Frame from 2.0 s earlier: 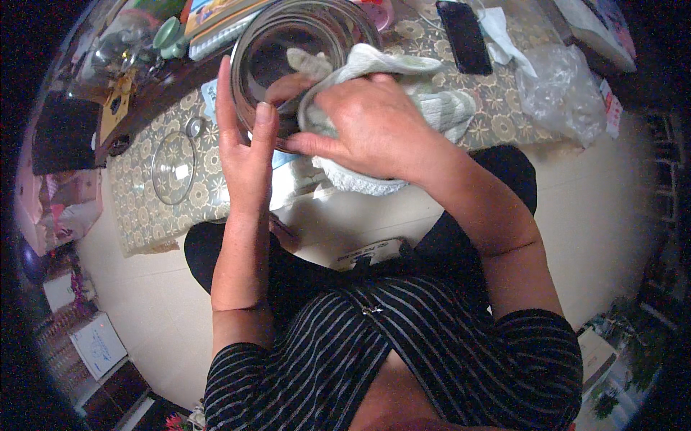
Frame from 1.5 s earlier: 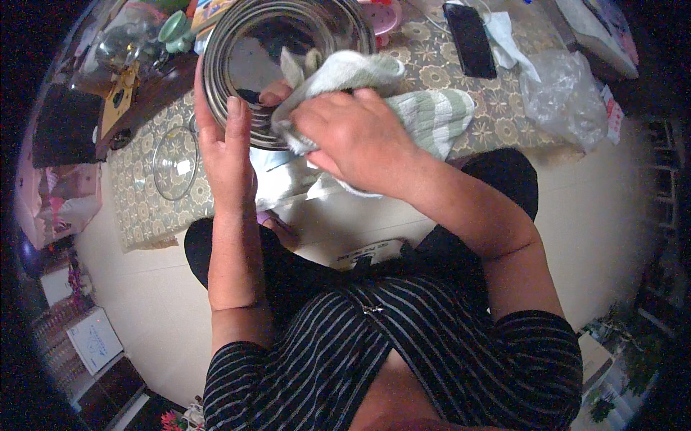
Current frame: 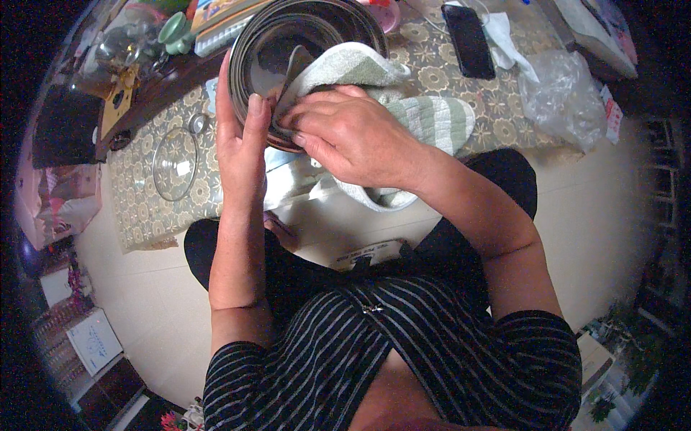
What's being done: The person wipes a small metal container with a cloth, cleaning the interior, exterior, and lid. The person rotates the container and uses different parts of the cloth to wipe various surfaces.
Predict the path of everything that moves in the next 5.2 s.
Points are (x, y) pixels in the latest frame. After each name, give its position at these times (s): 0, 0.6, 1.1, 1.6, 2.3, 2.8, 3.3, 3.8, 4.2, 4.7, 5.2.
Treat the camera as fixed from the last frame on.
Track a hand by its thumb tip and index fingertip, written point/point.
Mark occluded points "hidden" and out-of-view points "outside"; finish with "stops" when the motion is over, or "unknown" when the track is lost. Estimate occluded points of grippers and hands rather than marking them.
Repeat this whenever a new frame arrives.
steel pot with yellow base: (302, 67) (315, 70) (322, 85) (307, 70) (275, 64) (285, 68) (308, 117) (281, 60) (274, 64) (343, 120) (291, 71)
green and white striped cloth: (399, 110) (401, 107) (427, 120) (396, 106) (380, 132) (381, 132) (394, 133) (367, 128) (372, 125) (408, 114) (378, 127)
left hand: (259, 91)/(232, 62) (266, 92)/(247, 69) (284, 97)/(263, 69) (259, 93)/(238, 69) (225, 86)/(214, 71) (250, 94)/(215, 65) (257, 116)/(253, 83) (305, 113)/(219, 75) (288, 124)/(245, 84) (299, 150)/(297, 99) (285, 115)/(265, 85)
right hand: (307, 142)/(299, 128) (315, 139)/(311, 123) (336, 98)/(345, 74) (301, 148)/(313, 132) (349, 60)/(357, 36) (339, 66)/(362, 43) (356, 76)/(347, 43) (357, 50)/(361, 35) (350, 54)/(350, 37) (372, 63)/(361, 29) (368, 37)/(371, 14)

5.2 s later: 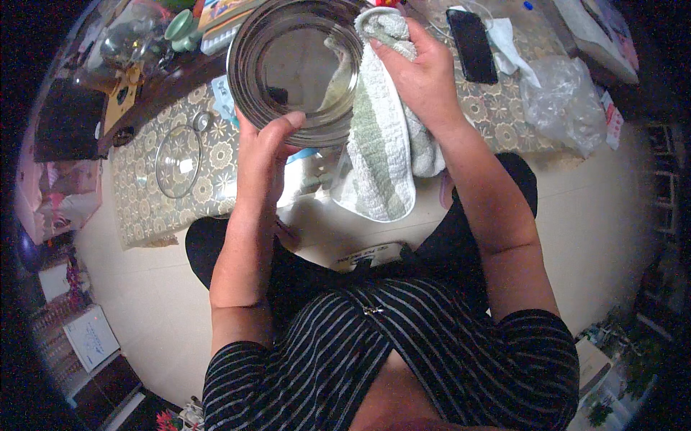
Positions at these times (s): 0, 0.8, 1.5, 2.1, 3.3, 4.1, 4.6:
steel pot with yellow base: (299, 71) (354, 107) (375, 134) (324, 79) (292, 59) (332, 98) (316, 99)
green and white striped cloth: (383, 129) (455, 67) (367, 80) (408, 120) (394, 129) (383, 122) (348, 120)
left hand: (292, 115)/(272, 85) (291, 120)/(309, 114) (335, 140)/(325, 102) (313, 130)/(249, 59) (215, 108)/(230, 85) (339, 140)/(338, 124) (318, 133)/(325, 135)
right hand: (375, 40)/(379, 17) outside (357, 70)/(355, 51) (387, 44)/(386, 36) (378, 65)/(373, 27) (361, 63)/(340, 28) (337, 92)/(326, 54)

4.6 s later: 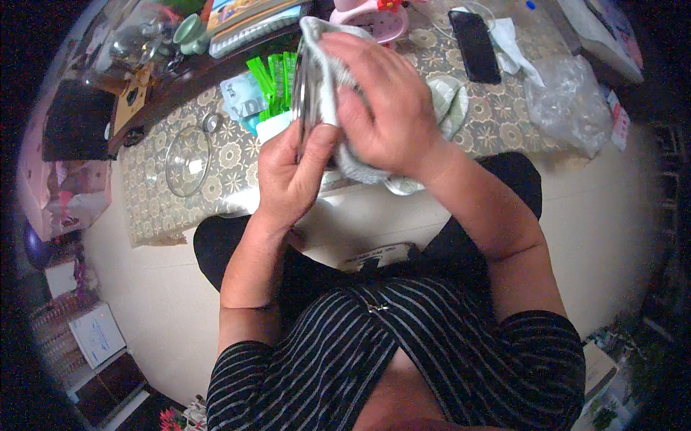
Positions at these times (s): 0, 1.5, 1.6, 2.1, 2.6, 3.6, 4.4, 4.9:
steel pot with yellow base: (320, 99) (275, 111) (272, 111) (321, 109) (345, 172) (334, 133) (339, 203) (306, 139)
green and white striped cloth: (351, 119) (327, 96) (333, 92) (394, 121) (399, 151) (422, 131) (399, 189) (414, 140)
left hand: (321, 131)/(330, 134) (243, 93)/(267, 103) (234, 90)/(262, 92) (269, 114)/(291, 121) (308, 139)/(322, 155) (244, 113)/(265, 109) (326, 157)/(314, 177) (218, 111)/(236, 101)
right hand: (340, 92)/(328, 55) (322, 132)/(312, 107) (315, 152)/(300, 136) (373, 47)/(350, 39) (332, 118)/(314, 102) (387, 61)/(354, 54) (364, 153)/(349, 144) (378, 83)/(358, 79)

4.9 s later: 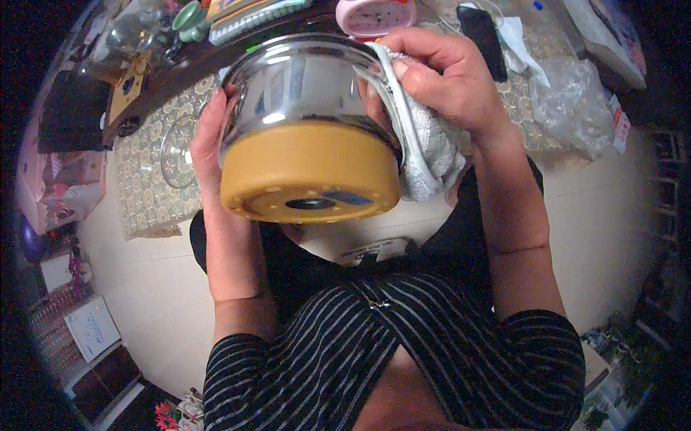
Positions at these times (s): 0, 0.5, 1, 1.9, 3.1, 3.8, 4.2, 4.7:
steel pot with yellow base: (309, 129) (269, 93) (317, 121) (320, 125) (334, 192) (311, 136) (247, 100) (332, 91)
green and white striped cloth: (423, 135) (393, 120) (420, 124) (417, 121) (376, 149) (419, 131) (382, 127) (421, 170)
left hand: (216, 99)/(236, 88) (211, 98)/(238, 74) (214, 89)/(236, 85) (221, 95)/(240, 88) (326, 145)/(315, 164) (209, 93)/(236, 87) (191, 92)/(231, 72) (212, 84)/(245, 71)
right hand: (388, 73)/(367, 69) (392, 39)/(350, 31) (382, 60)/(362, 70) (373, 44)/(353, 67) (349, 155)/(345, 140) (379, 74)/(356, 76) (362, 57)/(337, 50) (419, 19)/(385, 7)

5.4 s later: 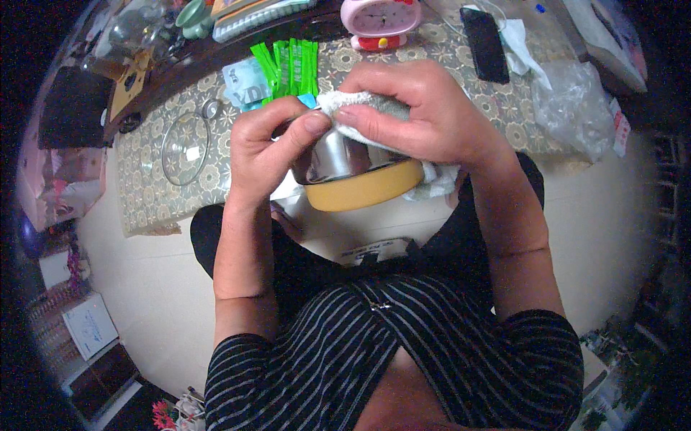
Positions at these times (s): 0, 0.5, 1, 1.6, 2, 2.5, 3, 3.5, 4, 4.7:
steel pot with yellow base: (356, 162) (296, 95) (355, 116) (324, 88) (313, 77) (330, 91) (318, 104) (328, 89) (321, 86) (318, 97)
green and white striped cloth: (389, 124) (417, 149) (428, 73) (420, 132) (403, 119) (395, 115) (352, 62) (424, 121) (389, 117) (373, 114)
left hand: (320, 119)/(315, 135) (191, 102)/(236, 69) (241, 103)/(268, 83) (241, 105)/(257, 88) (267, 85)/(277, 83) (290, 112)/(298, 106) (293, 97)/(301, 98) (245, 127)/(260, 113) (279, 103)/(288, 101) (300, 100)/(307, 106)
right hand: (349, 116)/(344, 99) (393, 30)/(362, 20) (412, 28)/(379, 27) (387, 34)/(376, 30) (391, 49)/(376, 32) (372, 41)/(371, 15) (326, 117)/(310, 86) (393, 15)/(366, 11) (359, 64)/(364, 32) (343, 77)/(350, 28)

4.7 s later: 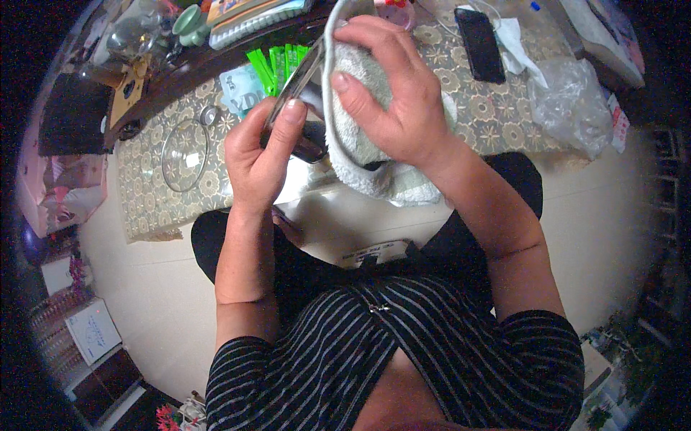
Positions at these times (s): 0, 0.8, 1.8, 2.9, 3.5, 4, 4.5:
steel pot with yellow base: (313, 103) (325, 100) (297, 108) (353, 138) (330, 115) (328, 119) (332, 104)
green and white striped cloth: (367, 119) (391, 121) (344, 108) (445, 128) (388, 122) (387, 106) (416, 134)
left hand: (295, 107)/(303, 112) (279, 111)/(290, 108) (281, 107)/(291, 125) (279, 166)/(287, 153) (294, 124)/(303, 117) (282, 130)/(290, 122) (270, 134)/(279, 124)
right hand: (337, 83)/(343, 34) (355, 50)/(359, 22) (319, 119)/(320, 74) (397, 42)/(394, 50) (349, 73)/(348, 47) (357, 75)/(344, 49) (376, 37)/(360, 38)

